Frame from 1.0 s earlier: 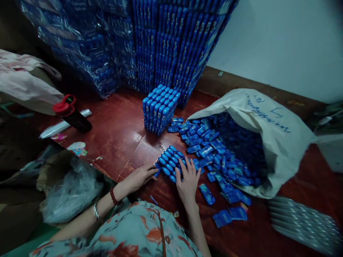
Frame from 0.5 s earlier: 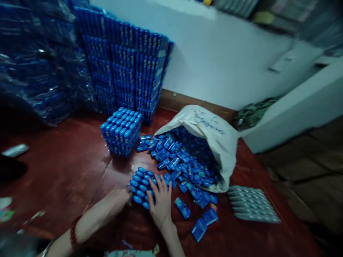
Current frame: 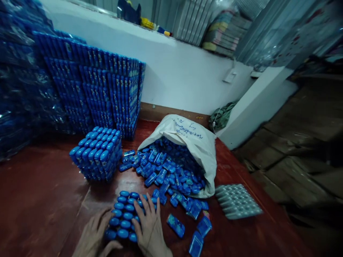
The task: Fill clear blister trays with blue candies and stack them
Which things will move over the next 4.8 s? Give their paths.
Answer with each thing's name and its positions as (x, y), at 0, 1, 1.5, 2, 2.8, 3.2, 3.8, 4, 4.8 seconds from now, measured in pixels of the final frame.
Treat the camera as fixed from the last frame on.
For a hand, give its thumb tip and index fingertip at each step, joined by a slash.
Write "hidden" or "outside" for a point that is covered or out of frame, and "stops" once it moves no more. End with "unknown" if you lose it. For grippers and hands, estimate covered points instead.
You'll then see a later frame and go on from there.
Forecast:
blister tray filled with blue candies: (126, 215) (101, 162) (88, 137) (88, 131) (88, 126) (67, 121) (55, 117) (56, 115) (48, 113)
short stack of filled candy trays: (98, 155) (98, 155) (98, 155) (96, 152) (94, 149) (77, 145) (68, 141) (68, 138) (63, 136)

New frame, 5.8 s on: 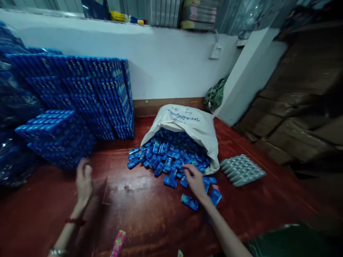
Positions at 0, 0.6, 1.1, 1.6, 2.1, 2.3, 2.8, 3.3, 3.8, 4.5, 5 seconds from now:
clear blister tray: hidden (240, 171) (235, 174) (177, 190) (149, 223) stops
blue candy pack: hidden hidden hidden hidden hidden hidden (137, 190) (118, 195) (118, 209) (140, 200) (142, 196)
blue candy pack: hidden hidden hidden hidden hidden hidden (155, 185) (164, 207) (153, 206) (151, 205) (152, 202)
blue candy pack: hidden hidden hidden hidden hidden hidden (142, 187) (121, 196) (127, 210) hidden hidden
left hand: (87, 170)/(83, 161) (158, 209)/(162, 197) (166, 218)/(169, 206) unknown
right hand: (187, 170)/(182, 168) (234, 178)/(235, 182) (238, 180)/(238, 183) (196, 207)/(191, 206) (167, 184)/(162, 180) (159, 172)/(158, 163) (158, 184)/(157, 178) (169, 206)/(168, 207) (159, 204)/(155, 203) (161, 201)/(153, 203) (163, 201)/(156, 200)

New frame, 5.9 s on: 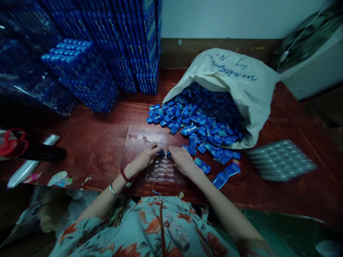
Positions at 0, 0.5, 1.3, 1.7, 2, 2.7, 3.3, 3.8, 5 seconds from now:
blue candy pack: hidden hidden (149, 162) (153, 160) (160, 161) (162, 159) stops
blue candy pack: (189, 150) (189, 150) (181, 161) (171, 160) stops
blue candy pack: hidden hidden hidden hidden hidden hidden (178, 132) (143, 153) (160, 161)
blue candy pack: hidden hidden hidden hidden hidden hidden (189, 145) (179, 171) (169, 162)
left hand: (156, 153)/(163, 152) (157, 155)/(166, 150) (148, 163)/(146, 156) (152, 162)/(153, 155) (157, 164)/(163, 160) (156, 163)/(164, 157) (174, 129)/(181, 127) (145, 153)/(142, 149) (153, 156)/(159, 152)
right hand: (173, 155)/(168, 152) (170, 157)/(167, 150) (184, 162)/(182, 156) (178, 163)/(170, 157) (176, 165)/(170, 160) (176, 167)/(172, 157) (187, 151)/(190, 141) (183, 174)/(182, 169) (172, 166)/(169, 159)

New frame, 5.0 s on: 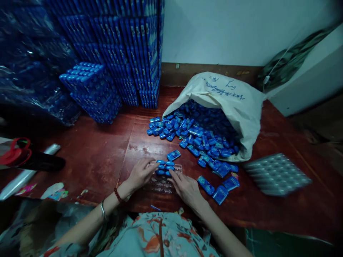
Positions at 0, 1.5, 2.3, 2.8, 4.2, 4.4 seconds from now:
blue candy pack: hidden (155, 175) (159, 173) stops
blue candy pack: hidden (177, 177) (173, 176) (170, 175) stops
left hand: (153, 166)/(159, 163) (150, 177)/(153, 172) (159, 180)/(165, 177) (156, 149)/(159, 146) (154, 183)/(160, 179) (158, 184)/(163, 184)
right hand: (172, 178)/(168, 171) (179, 180)/(178, 173) (168, 178)/(164, 176) (182, 175)/(179, 166) (178, 188)/(172, 181) (174, 187)/(166, 181)

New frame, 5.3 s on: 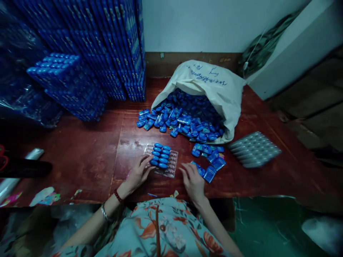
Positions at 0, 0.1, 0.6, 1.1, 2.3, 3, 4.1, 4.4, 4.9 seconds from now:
blue candy pack: hidden hidden (164, 126) (137, 147) (154, 164) (155, 161) hidden hidden hidden
blue candy pack: (199, 169) (196, 167) (188, 165) (170, 176) (163, 169) hidden hidden hidden hidden
left hand: (151, 165)/(154, 155) (148, 153)/(151, 148) (166, 131)/(169, 129) (136, 145)/(135, 140) (152, 175)/(158, 172) (154, 155)/(156, 143) (175, 157)/(175, 146) stops
right hand: (183, 169)/(181, 164) (194, 169)/(196, 164) (190, 168)/(189, 164) (174, 171)/(176, 169) (163, 175)/(157, 174) (165, 171)/(159, 167) (167, 128)/(163, 128) (189, 135)/(184, 133) (255, 212)/(248, 205)

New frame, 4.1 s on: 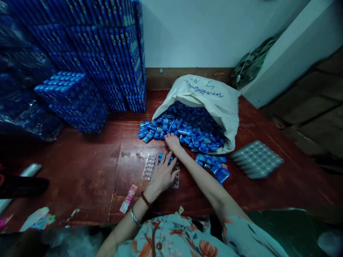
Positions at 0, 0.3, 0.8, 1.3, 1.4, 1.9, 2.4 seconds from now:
left hand: (178, 170)/(177, 158) (177, 169)/(177, 158) (178, 169)/(177, 159) (161, 138)/(161, 132) (152, 124)/(150, 119) (154, 128)/(156, 128) (163, 113)/(157, 106)
right hand: (168, 139)/(164, 139) (191, 146)/(186, 144) (266, 229)/(258, 220) (213, 161)/(210, 156) (188, 137)/(187, 132) (169, 123)/(168, 119) (208, 126)/(218, 115)

